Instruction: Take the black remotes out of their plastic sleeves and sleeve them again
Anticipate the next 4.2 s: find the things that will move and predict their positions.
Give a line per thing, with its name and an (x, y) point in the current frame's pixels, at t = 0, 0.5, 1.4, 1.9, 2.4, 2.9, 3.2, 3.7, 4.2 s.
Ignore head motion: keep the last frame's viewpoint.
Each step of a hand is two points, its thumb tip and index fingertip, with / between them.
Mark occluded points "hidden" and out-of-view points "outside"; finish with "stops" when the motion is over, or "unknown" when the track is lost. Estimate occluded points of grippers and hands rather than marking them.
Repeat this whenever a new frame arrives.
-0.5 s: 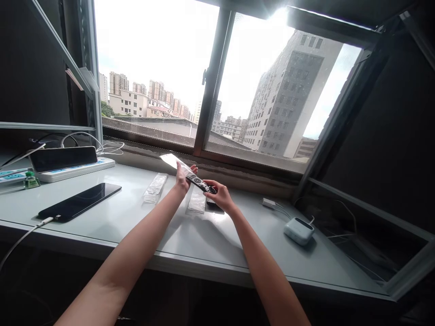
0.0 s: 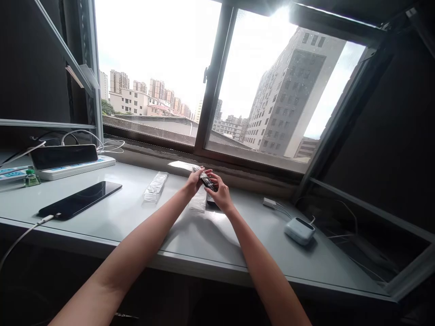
black remote: (205, 180) (195, 180) (207, 173) (209, 176) (205, 173) (199, 177) (203, 175) (195, 176) (196, 178)
clear plastic sleeve: (186, 168) (175, 170) (192, 161) (207, 161) (204, 162) (196, 166) (200, 167) (193, 174) (195, 177)
left hand: (205, 168)/(203, 166) (188, 168)/(192, 163) (203, 166)/(211, 168) (210, 169)/(217, 174) (196, 160)/(210, 163) (194, 161)/(205, 162) (200, 164)/(206, 163) (181, 164)/(196, 162) (188, 166)/(199, 164)
right hand: (206, 189)/(209, 174) (200, 197)/(199, 177) (211, 182)/(215, 166) (206, 188)/(211, 167) (203, 190)/(208, 170) (199, 194)/(203, 181) (203, 187)/(206, 173) (206, 191)/(205, 190) (210, 193)/(200, 180)

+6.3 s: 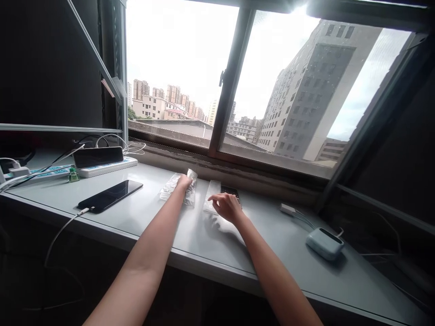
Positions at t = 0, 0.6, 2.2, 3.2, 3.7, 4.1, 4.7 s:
black remote: (190, 189) (190, 190) (180, 188) stops
clear plastic sleeve: (190, 187) (190, 190) (180, 189) stops
clear plastic sleeve: (211, 196) (212, 197) (238, 184) (221, 177) (222, 177) (220, 179) (205, 173)
left hand: (195, 178)/(192, 176) (199, 181)/(198, 181) (243, 191)/(236, 198) (221, 168)/(229, 175) (223, 170)/(231, 177) unknown
right hand: (216, 201)/(209, 202) (214, 199)/(210, 201) (239, 189)/(234, 189) (232, 187)/(227, 182) (234, 187)/(231, 182) (235, 188)/(230, 181) (229, 189)/(227, 182)

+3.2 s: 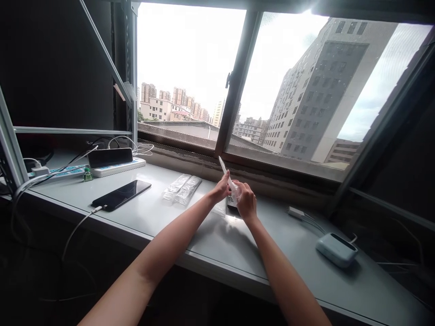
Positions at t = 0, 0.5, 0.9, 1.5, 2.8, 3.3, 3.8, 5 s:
clear plastic sleeve: (228, 178) (229, 178) (227, 180) (211, 174) (191, 174) (191, 173) (195, 167) (213, 170)
right hand: (238, 188)/(233, 183) (241, 188)/(237, 183) (242, 189)/(237, 183) (235, 190)/(234, 183) (230, 187)/(227, 182) (227, 194)/(224, 188) (226, 192)/(225, 185) (220, 194)/(229, 177)

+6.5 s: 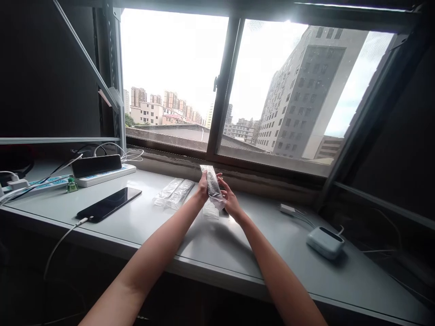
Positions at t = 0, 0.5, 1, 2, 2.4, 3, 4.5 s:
black remote: (213, 186) (218, 188) (210, 190) (193, 195) stops
clear plastic sleeve: (212, 185) (217, 188) (209, 191) (192, 196) stops
clear plastic sleeve: (211, 210) (211, 210) (211, 210) (223, 187) (237, 190) (243, 187) (238, 175)
left hand: (206, 170)/(217, 170) (214, 179)/(217, 181) unknown
right hand: (212, 197)/(216, 179) (220, 195)/(216, 184) (209, 206)/(199, 205) (225, 189)/(226, 190) (234, 188)/(236, 189) (239, 195)/(237, 190) (227, 193)/(220, 184)

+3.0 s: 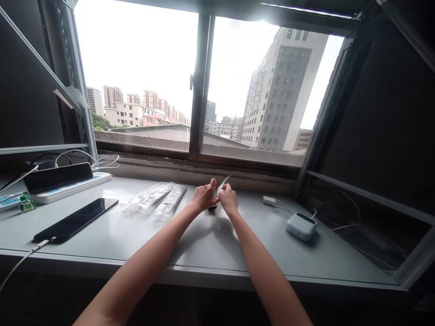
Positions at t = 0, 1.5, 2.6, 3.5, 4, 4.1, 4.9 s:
black remote: (212, 206) (212, 206) (212, 206) (212, 206) (212, 206) (211, 205) (203, 195)
clear plastic sleeve: (222, 186) (215, 175) (216, 182) (208, 177) (195, 181) (193, 180) (183, 175)
left hand: (218, 194)/(215, 189) (199, 171)/(204, 173) (210, 184)/(211, 182) (201, 174)/(212, 181) (192, 177)/(200, 183) (190, 176)/(199, 183) (178, 172)/(188, 170)
right hand: (223, 194)/(221, 189) (211, 192)/(203, 185) (214, 196)/(200, 187) (215, 193)/(207, 180) (209, 194)/(201, 188) (207, 195)/(199, 191) (214, 205)/(211, 193)

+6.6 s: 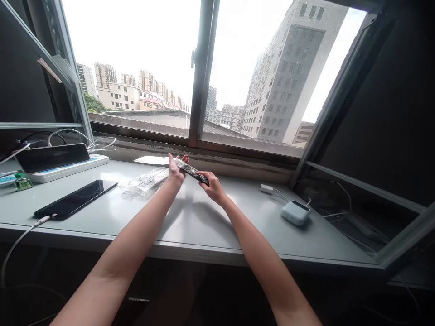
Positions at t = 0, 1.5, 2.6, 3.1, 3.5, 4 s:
black remote: (193, 173) (198, 166) (186, 182) (194, 177) (196, 188) (186, 188)
clear plastic sleeve: (160, 161) (192, 161) (185, 180) (193, 176) (196, 188) (186, 188)
left hand: (168, 154)/(178, 156) (187, 155)/(199, 155) (174, 160)/(187, 157) (190, 165)/(196, 167) (190, 166)/(192, 170) (190, 169)/(187, 170)
right hand: (201, 183)/(196, 174) (200, 180)/(201, 166) (189, 195)/(184, 179) (201, 187)/(193, 176) (204, 193)/(192, 182) (195, 194)/(184, 185)

